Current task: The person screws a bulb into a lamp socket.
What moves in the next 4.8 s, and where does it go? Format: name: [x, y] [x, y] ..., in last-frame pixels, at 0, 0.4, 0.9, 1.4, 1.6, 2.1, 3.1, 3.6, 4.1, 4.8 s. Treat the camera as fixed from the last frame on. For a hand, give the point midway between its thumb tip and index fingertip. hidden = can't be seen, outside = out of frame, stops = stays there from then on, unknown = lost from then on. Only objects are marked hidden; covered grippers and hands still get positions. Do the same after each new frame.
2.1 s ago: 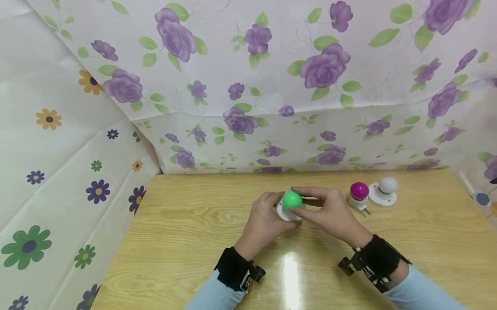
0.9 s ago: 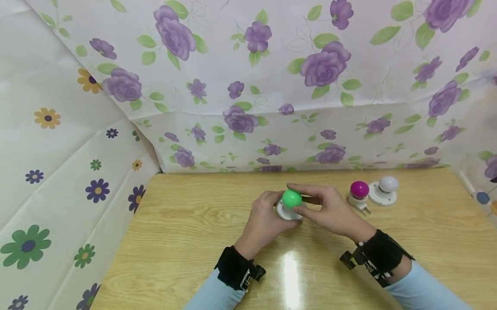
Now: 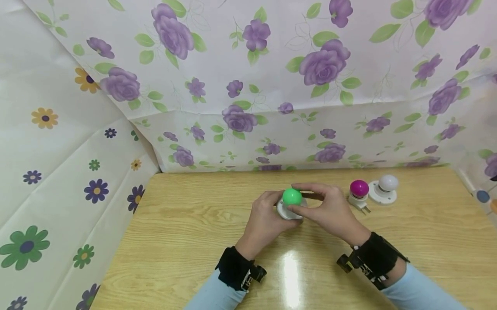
green light bulb: [292, 197] [291, 198] [292, 199] [292, 199] [291, 200] [293, 202] [292, 199] [292, 198] [288, 195] [284, 191]
left hand: [291, 205] [291, 206] [291, 206] [291, 206] [292, 206] [289, 208] [288, 205] [287, 204] [284, 201] [282, 200]

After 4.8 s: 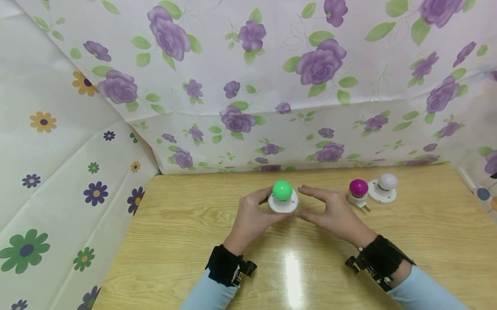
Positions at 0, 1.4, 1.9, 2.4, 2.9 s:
green light bulb: [283, 191] [291, 199] [307, 189] [313, 187] [314, 187]
white round lamp socket: [283, 202] [291, 211] [305, 200] [314, 199] [317, 200]
left hand: [281, 200] [287, 209] [269, 192] [265, 194] [266, 196]
right hand: [295, 202] [291, 208] [305, 199] [313, 198] [315, 199]

